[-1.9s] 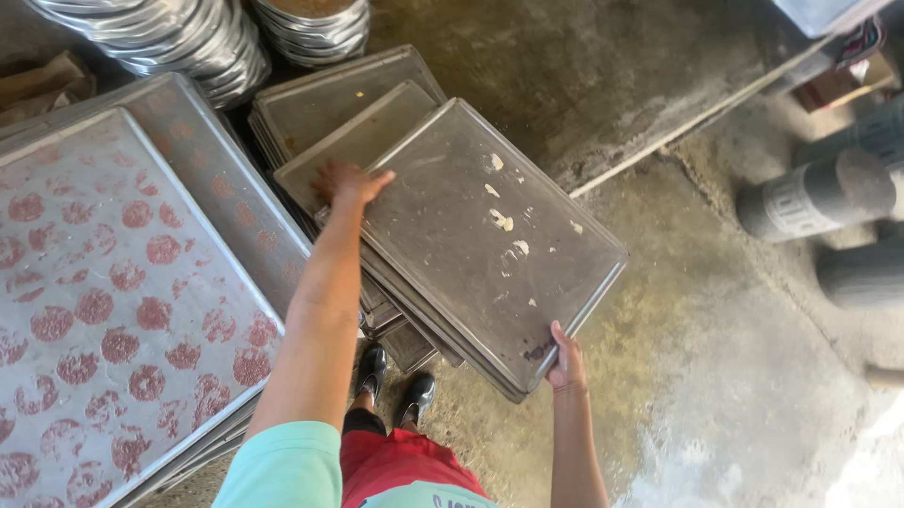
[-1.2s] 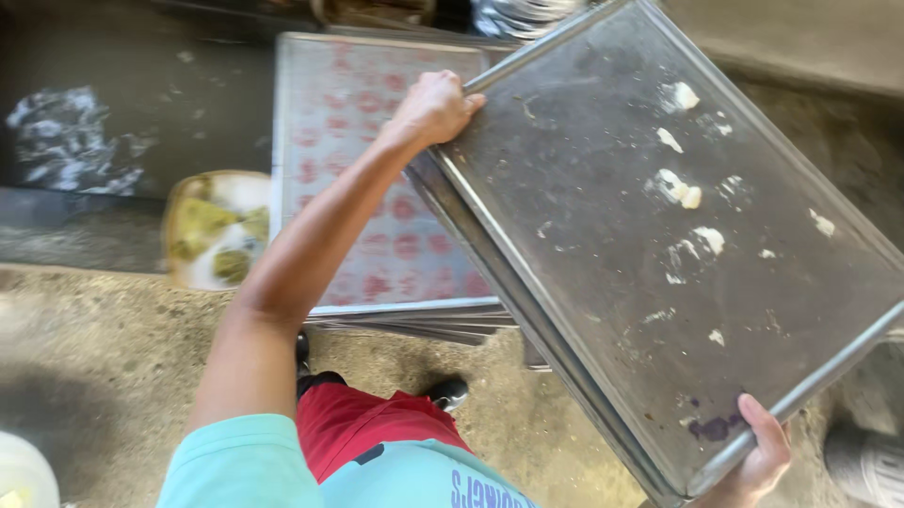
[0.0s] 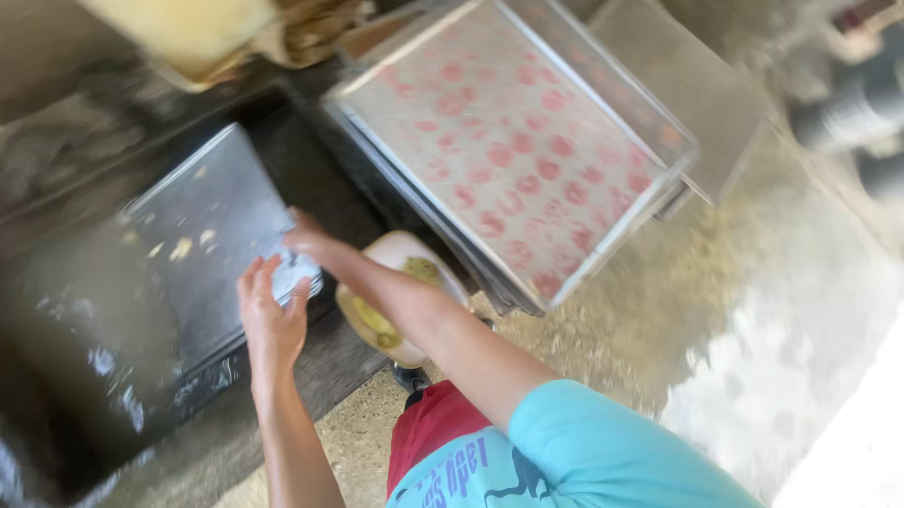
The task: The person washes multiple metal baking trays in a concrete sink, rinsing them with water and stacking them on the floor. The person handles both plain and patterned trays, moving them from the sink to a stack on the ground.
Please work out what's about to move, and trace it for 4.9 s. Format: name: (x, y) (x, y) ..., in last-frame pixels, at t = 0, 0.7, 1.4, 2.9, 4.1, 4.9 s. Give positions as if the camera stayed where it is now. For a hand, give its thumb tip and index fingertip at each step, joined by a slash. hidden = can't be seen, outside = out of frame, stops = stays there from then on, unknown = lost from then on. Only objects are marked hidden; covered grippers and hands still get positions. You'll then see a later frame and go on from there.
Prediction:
bunch of baking trays with brown specks: (685, 92) (685, 92) (685, 92) (732, 48) (694, 81) (694, 100)
left hand: (303, 279)/(274, 256) (668, 216)/(678, 187) (653, 207)/(629, 206) (660, 181)/(618, 179) (683, 176)/(677, 218) (704, 195)/(674, 215)
right hand: (279, 233)/(276, 208) (740, 183)/(759, 174) (674, 170)/(668, 169) (705, 95)/(698, 91) (561, 46)/(546, 17) (531, 46)/(525, 54)

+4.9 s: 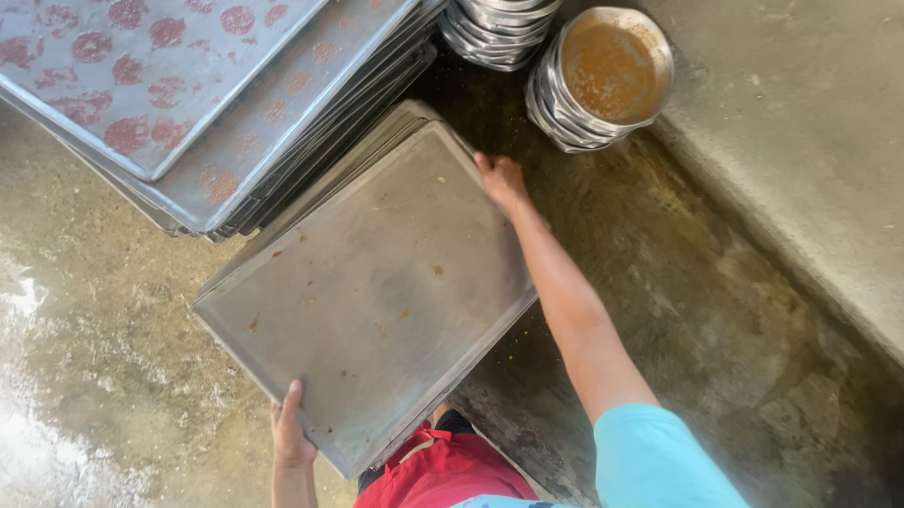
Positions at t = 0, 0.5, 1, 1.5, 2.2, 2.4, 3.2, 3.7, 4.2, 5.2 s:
bunch of baking trays with brown specks: (370, 296) (369, 304) (380, 275) (409, 275) (385, 293) (406, 256) (351, 245) (353, 228) (363, 212) (360, 234)
left hand: (297, 381)/(290, 362) (316, 382)/(251, 385) (336, 353)/(277, 360) (359, 385)/(315, 360) (269, 417)/(238, 397) (357, 363)/(352, 342) (332, 320)/(325, 310) (329, 313)/(320, 306) (324, 322)/(314, 313) (347, 317)/(333, 302)
right hand: (477, 154)/(484, 166) (472, 192)/(494, 166) (495, 248)/(526, 216) (503, 289)/(549, 272) (430, 375)/(448, 368) (443, 344)/(453, 340) (433, 299)/(427, 304) (401, 300)/(416, 275) (427, 263)/(448, 253) (443, 281)/(472, 258)

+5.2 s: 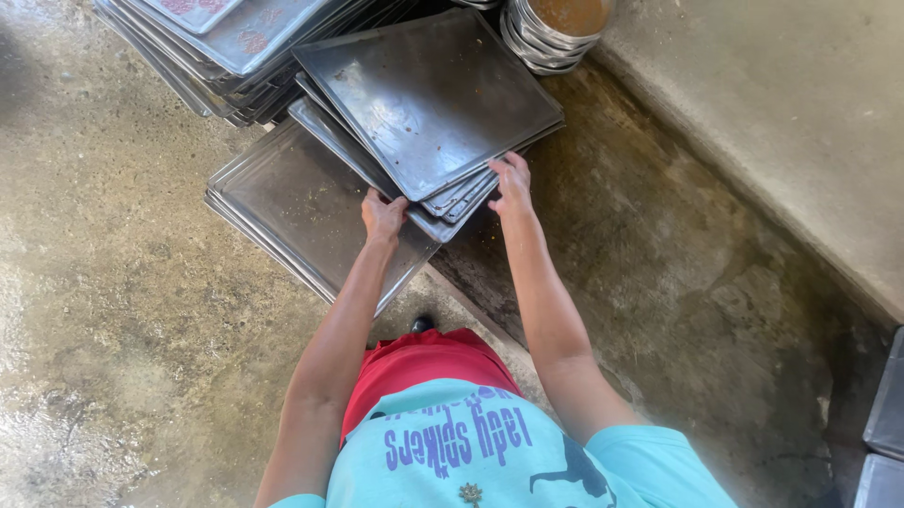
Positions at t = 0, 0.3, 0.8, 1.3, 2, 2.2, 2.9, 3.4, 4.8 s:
bunch of baking trays with brown specks: (431, 102) (441, 127) (441, 127) (441, 127) (441, 127) (441, 127) (441, 127) (441, 127) hidden
baking tray with yellow crumbs: (304, 205) (304, 205) (304, 205) (259, 262) (295, 246) (227, 269) (35, 327) outside outside
left hand: (406, 196)/(392, 186) (391, 218)/(378, 214) (294, 296)/(238, 288) (314, 270)/(304, 272) (297, 289)/(287, 284) (208, 334)/(195, 329) (43, 407)/(52, 374) outside outside
right hand: (490, 160)/(509, 152) (492, 181)/(489, 181) (487, 216)/(494, 201) (444, 256)/(451, 242) (467, 264)/(488, 261) (437, 268)/(447, 267) (319, 353)/(325, 340) (177, 277)/(191, 267) outside

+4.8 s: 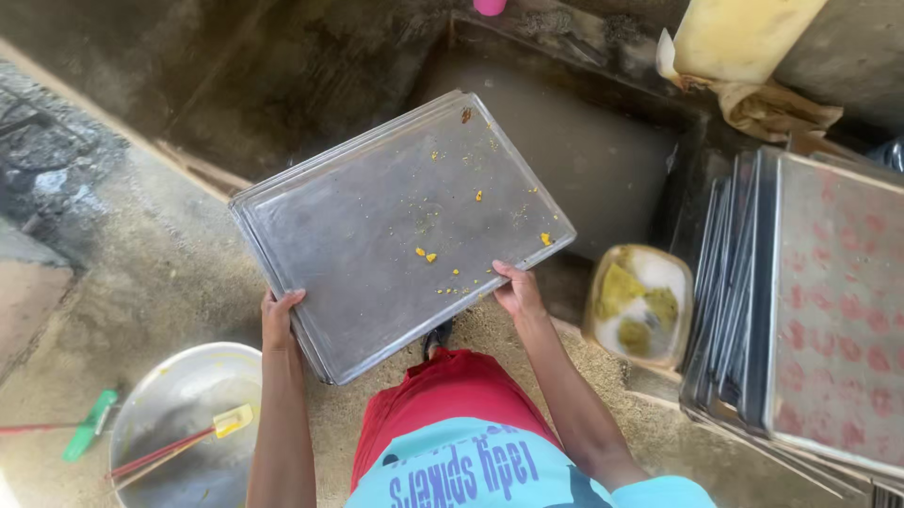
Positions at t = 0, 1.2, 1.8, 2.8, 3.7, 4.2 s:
baking tray with yellow crumbs: (407, 233) (426, 179) (547, 143) (547, 143) (547, 143) hidden
baking tray with yellow smears: hidden (284, 192) (284, 192) (311, 206) (408, 166) (547, 158)
bunch of baking trays with yellow crumbs: hidden hidden hidden (431, 153) (252, 177) (252, 177)
left hand: (299, 292)/(291, 275) (336, 229)/(322, 202) (380, 200)/(385, 174) (234, 247)/(199, 261) (300, 189)/(294, 186) (315, 191)/(300, 170)
right hand: (496, 262)/(500, 249) (548, 184)/(566, 183) (485, 181)/(491, 162) (443, 185)/(448, 177) (524, 227)/(545, 230) (492, 205)/(497, 194)

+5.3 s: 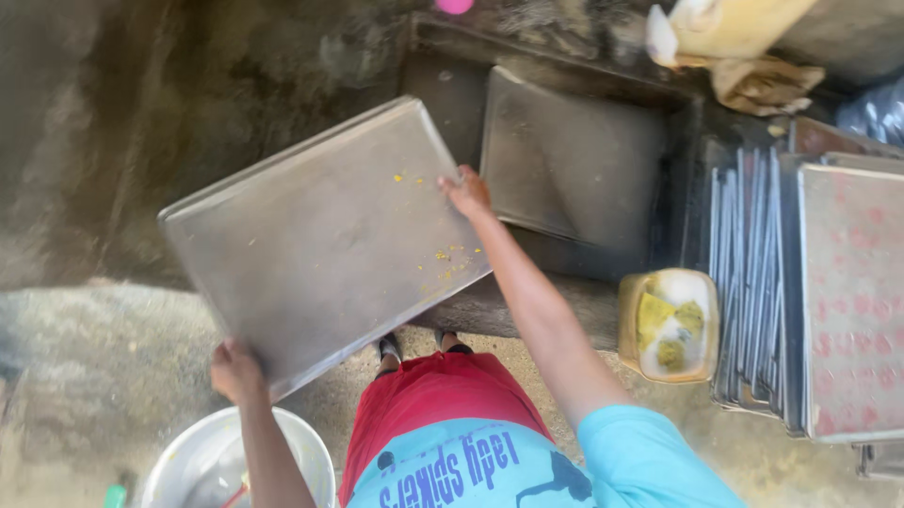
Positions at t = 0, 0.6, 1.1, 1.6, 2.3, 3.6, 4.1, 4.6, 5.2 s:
bunch of baking trays with yellow crumbs: (328, 243) (461, 158) (512, 133) (668, 144) hidden hidden hidden hidden hidden
left hand: (229, 338)/(230, 340) (352, 164)/(339, 156) (411, 131)/(397, 103) (650, 269)/(655, 232) (820, 412)/(811, 380) (783, 436)/(742, 417) (843, 494)/(792, 449) outside outside
right hand: (436, 179)/(460, 167) (561, 172)/(577, 177) (558, 164)/(571, 166) (758, 297)/(795, 273) (822, 409)/(841, 408) (880, 401)/(852, 387) (903, 421)/(879, 402) outside/(875, 485) (766, 489)/(729, 453)

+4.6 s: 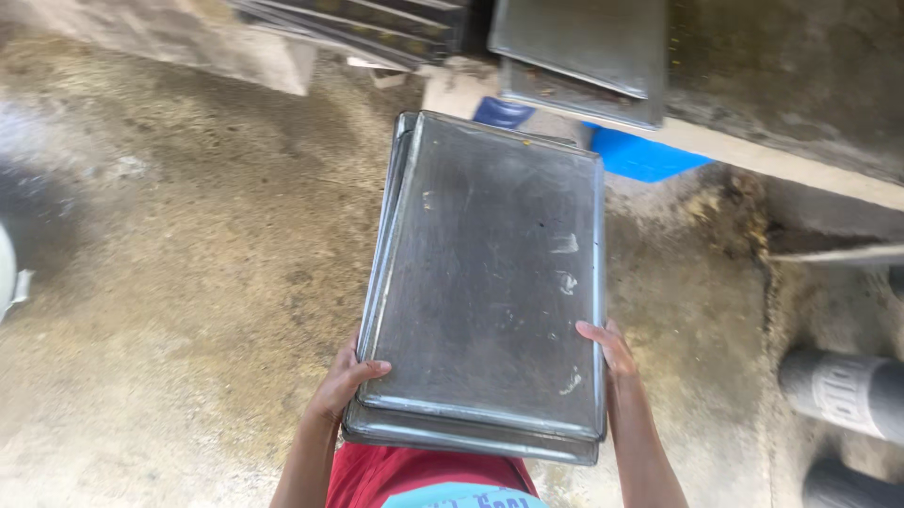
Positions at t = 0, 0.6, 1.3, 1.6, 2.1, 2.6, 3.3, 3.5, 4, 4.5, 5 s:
bunch of baking trays with white smears: (487, 275) outside outside outside outside outside outside outside outside outside outside
left hand: (384, 363)/(378, 317) (81, 394)/(83, 351) outside outside outside outside outside outside outside outside outside
right hand: (581, 325)/(574, 309) (303, 232)/(304, 219) outside outside outside outside outside outside outside outside outside

